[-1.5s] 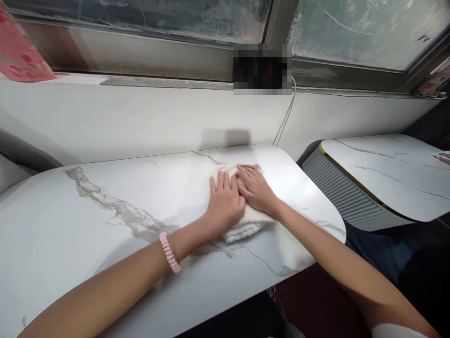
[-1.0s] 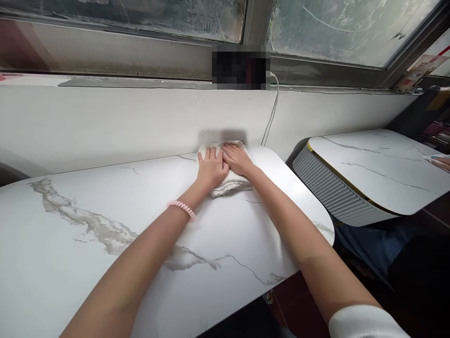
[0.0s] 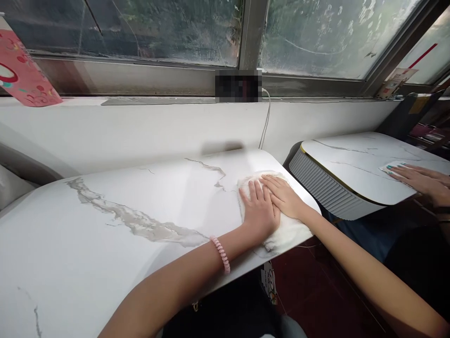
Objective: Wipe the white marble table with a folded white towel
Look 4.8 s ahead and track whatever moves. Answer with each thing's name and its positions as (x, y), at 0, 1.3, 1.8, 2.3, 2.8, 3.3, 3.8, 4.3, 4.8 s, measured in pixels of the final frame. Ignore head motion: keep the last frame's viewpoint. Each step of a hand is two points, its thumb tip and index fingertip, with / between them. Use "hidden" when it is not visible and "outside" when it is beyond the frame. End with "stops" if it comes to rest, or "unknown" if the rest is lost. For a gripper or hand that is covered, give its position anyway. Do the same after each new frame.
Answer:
folded white towel: (274, 210) (274, 178) (294, 207) (291, 203) (263, 172) (254, 162) (253, 170) (263, 194) (259, 231)
left hand: (275, 204)/(265, 185) (275, 172)/(268, 161) (300, 202)/(290, 184) (295, 197)/(285, 181) (264, 166)/(258, 156) (254, 155)/(250, 148) (255, 164)/(250, 155) (265, 187)/(256, 174) (262, 222)/(254, 199)
right hand: (268, 192)/(258, 181) (271, 166)/(263, 160) (293, 192)/(284, 182) (289, 187)/(280, 179) (261, 159)/(254, 156) (252, 150)/(246, 147) (253, 158)/(247, 154) (261, 178)/(252, 171) (259, 209)/(248, 194)

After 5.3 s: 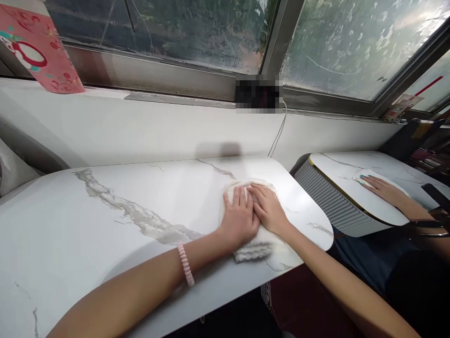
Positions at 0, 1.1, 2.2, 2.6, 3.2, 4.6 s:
folded white towel: (253, 221) (225, 183) (204, 242) (189, 195) (189, 177) (129, 228)
left hand: (255, 212)/(250, 192) (225, 176)/(222, 165) (204, 226)/(203, 203) (192, 188)/(193, 173) (189, 170)/(189, 159) (131, 208)/(142, 200)
right hand: (253, 202)/(244, 190) (225, 169)/(220, 163) (204, 213)/(199, 200) (192, 178)/(190, 175) (190, 162)/(187, 161) (133, 199)/(129, 197)

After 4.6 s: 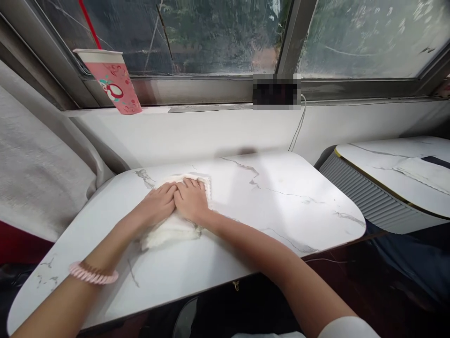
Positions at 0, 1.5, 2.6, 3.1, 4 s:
folded white towel: (176, 211) (175, 204) (132, 198) (122, 190) (77, 285)
left hand: (177, 196)/(183, 191) (172, 193)/(173, 184) (130, 185)/(136, 181) (119, 181)/(124, 176) (72, 264)/(85, 242)
right hand: (178, 189)/(174, 188) (168, 188)/(167, 187) (121, 183)/(133, 179) (106, 180)/(119, 174) (49, 272)/(73, 241)

